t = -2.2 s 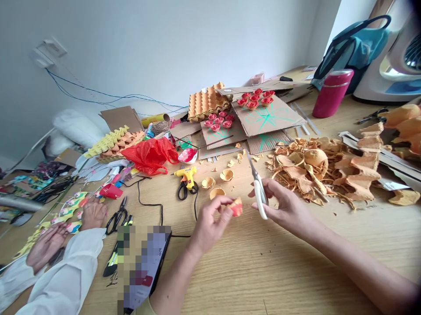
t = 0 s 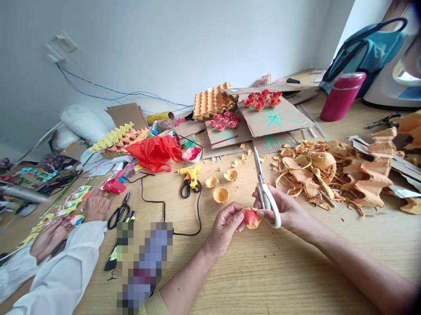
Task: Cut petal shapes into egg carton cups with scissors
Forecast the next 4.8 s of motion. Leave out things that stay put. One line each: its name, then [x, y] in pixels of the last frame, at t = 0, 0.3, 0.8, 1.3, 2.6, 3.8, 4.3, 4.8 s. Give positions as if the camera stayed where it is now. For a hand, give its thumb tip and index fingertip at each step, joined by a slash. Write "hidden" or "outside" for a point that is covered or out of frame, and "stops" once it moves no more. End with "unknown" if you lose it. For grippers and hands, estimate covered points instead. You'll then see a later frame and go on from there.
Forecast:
white-handled scissors: [264, 191] [262, 191] [261, 204] [263, 209] [259, 215] stops
orange egg carton cup with red patch: [251, 218] [249, 216] [244, 209] [235, 202] [235, 204] [230, 201] [227, 199] [225, 198]
left hand: [244, 212]/[246, 218] [260, 228]/[250, 211] [244, 211]/[244, 203] [229, 203]/[234, 199] [232, 208]/[233, 199] [223, 203]/[226, 194] [220, 200]/[223, 193] [220, 200]/[224, 190]
right hand: [256, 211]/[257, 200] [253, 213]/[256, 202] [262, 214]/[268, 220] [262, 218]/[268, 221] [260, 228]/[269, 225] [260, 227]/[269, 227] [261, 228]/[270, 228] [259, 229]/[268, 230]

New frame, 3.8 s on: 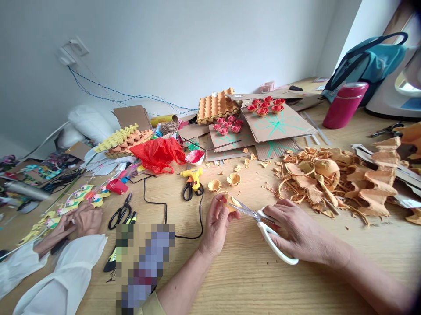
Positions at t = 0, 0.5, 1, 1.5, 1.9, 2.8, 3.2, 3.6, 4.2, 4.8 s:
left hand: [226, 207]/[229, 198] [223, 204]/[226, 197] [223, 204]/[227, 194] [225, 205]/[227, 193] [227, 208]/[228, 194] [235, 211]/[234, 197] [234, 211]/[235, 197] [231, 211]/[231, 193] [231, 209]/[231, 197] [238, 212]/[236, 200]

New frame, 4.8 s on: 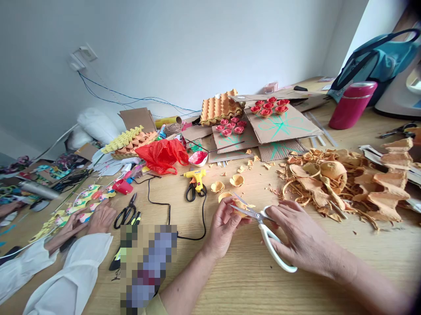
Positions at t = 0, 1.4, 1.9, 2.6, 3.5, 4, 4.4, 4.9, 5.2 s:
orange egg carton cup with red patch: [240, 208] [238, 207] [236, 205] [237, 206] [235, 202] [233, 201] [231, 201] [235, 205] [234, 205]
left hand: [241, 214]/[238, 201] [239, 212]/[237, 198] [238, 211]/[235, 195] [240, 213]/[235, 195] [235, 207]/[236, 193] [234, 207]/[234, 191] [231, 207]/[232, 194] [238, 211]/[236, 198] [236, 210]/[233, 194]
right hand: [265, 234]/[271, 232] [263, 237]/[275, 238] [265, 234]/[274, 236] [266, 235]/[276, 238] [265, 234]/[273, 235] [266, 237]/[276, 242] [265, 235]/[274, 239] [264, 237]/[275, 240] [264, 237]/[277, 242]

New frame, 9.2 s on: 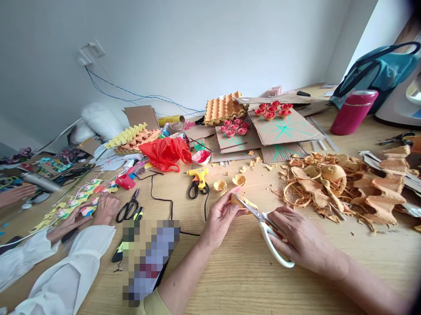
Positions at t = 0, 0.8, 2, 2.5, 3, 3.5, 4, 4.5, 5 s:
white-handled scissors: [263, 220] [263, 220] [262, 217] [259, 221] [260, 222] [264, 216] [270, 207] stops
orange egg carton cup with red patch: [237, 200] [239, 202] [238, 202] [234, 207] [232, 208] [238, 205] [241, 206] [243, 209] [254, 216]
left hand: [238, 204]/[240, 188] [244, 209]/[242, 189] [241, 209]/[237, 192] [249, 214]/[242, 196] [245, 211]/[239, 194] [245, 213]/[239, 193] [236, 208]/[241, 192] [242, 216]/[246, 197] [259, 233]/[255, 204]
right hand: [265, 232]/[277, 239] [265, 232]/[276, 236] [266, 229]/[272, 231] [264, 233]/[268, 233] [263, 234]/[274, 238] [264, 225]/[274, 233] [269, 215]/[278, 225] [268, 217]/[271, 224] [262, 224]/[266, 224]

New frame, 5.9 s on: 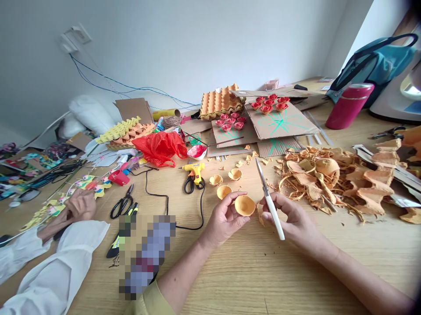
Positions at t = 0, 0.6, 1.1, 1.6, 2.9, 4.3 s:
white-handled scissors: [269, 200] [284, 219] [280, 194] [282, 198] [285, 198] [273, 195]
thin curved egg carton strip: [260, 215] [265, 203] [262, 184] [262, 184] [257, 182] [256, 172]
left hand: [251, 217]/[245, 195] [247, 211]/[240, 193] [251, 221]/[253, 201] [255, 225]/[251, 200] [251, 220]/[249, 203] [249, 214]/[248, 215]
right hand: [261, 211]/[266, 215] [289, 221]/[300, 226] [281, 201]/[295, 206] [284, 204]/[294, 207] [287, 204]/[301, 212] [268, 206]/[272, 209]

